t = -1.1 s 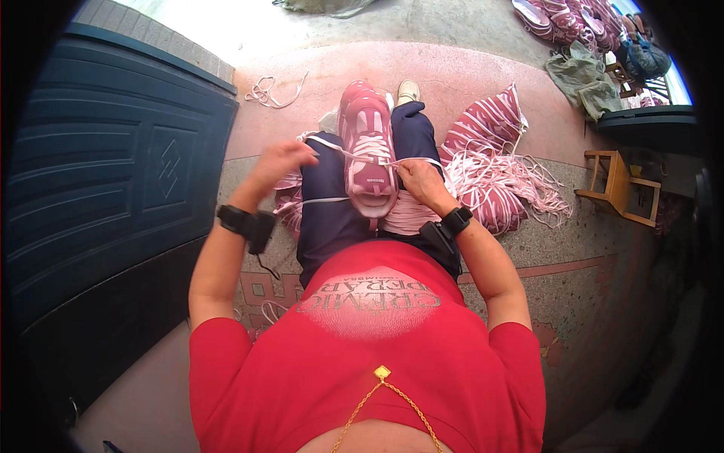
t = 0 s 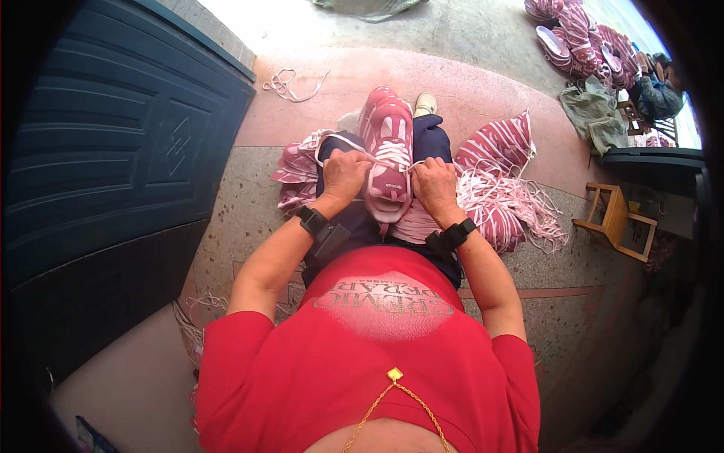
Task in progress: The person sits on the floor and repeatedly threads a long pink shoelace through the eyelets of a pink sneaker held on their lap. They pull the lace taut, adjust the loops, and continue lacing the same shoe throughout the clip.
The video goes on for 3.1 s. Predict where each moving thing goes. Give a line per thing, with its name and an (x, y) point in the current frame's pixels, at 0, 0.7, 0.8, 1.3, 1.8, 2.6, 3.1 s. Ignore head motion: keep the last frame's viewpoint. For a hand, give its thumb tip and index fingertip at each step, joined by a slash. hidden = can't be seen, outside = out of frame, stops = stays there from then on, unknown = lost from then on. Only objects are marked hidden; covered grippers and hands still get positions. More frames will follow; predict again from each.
long pale pink shoelace: (390, 160) (388, 163) (387, 163) (402, 170) (387, 156) (393, 159) (425, 140)
left hand: (368, 164)/(364, 164) (361, 171)/(363, 165) (362, 170)/(364, 166) (364, 169)/(367, 165) (362, 170)/(365, 166) (353, 145)/(351, 145) (388, 136)/(397, 146)
right hand: (412, 174)/(417, 174) (410, 179)/(408, 172) (409, 175)/(406, 169) (632, 159)/(626, 165) (374, 173)/(379, 171) (462, 141)/(474, 167) (587, 87)/(568, 85)

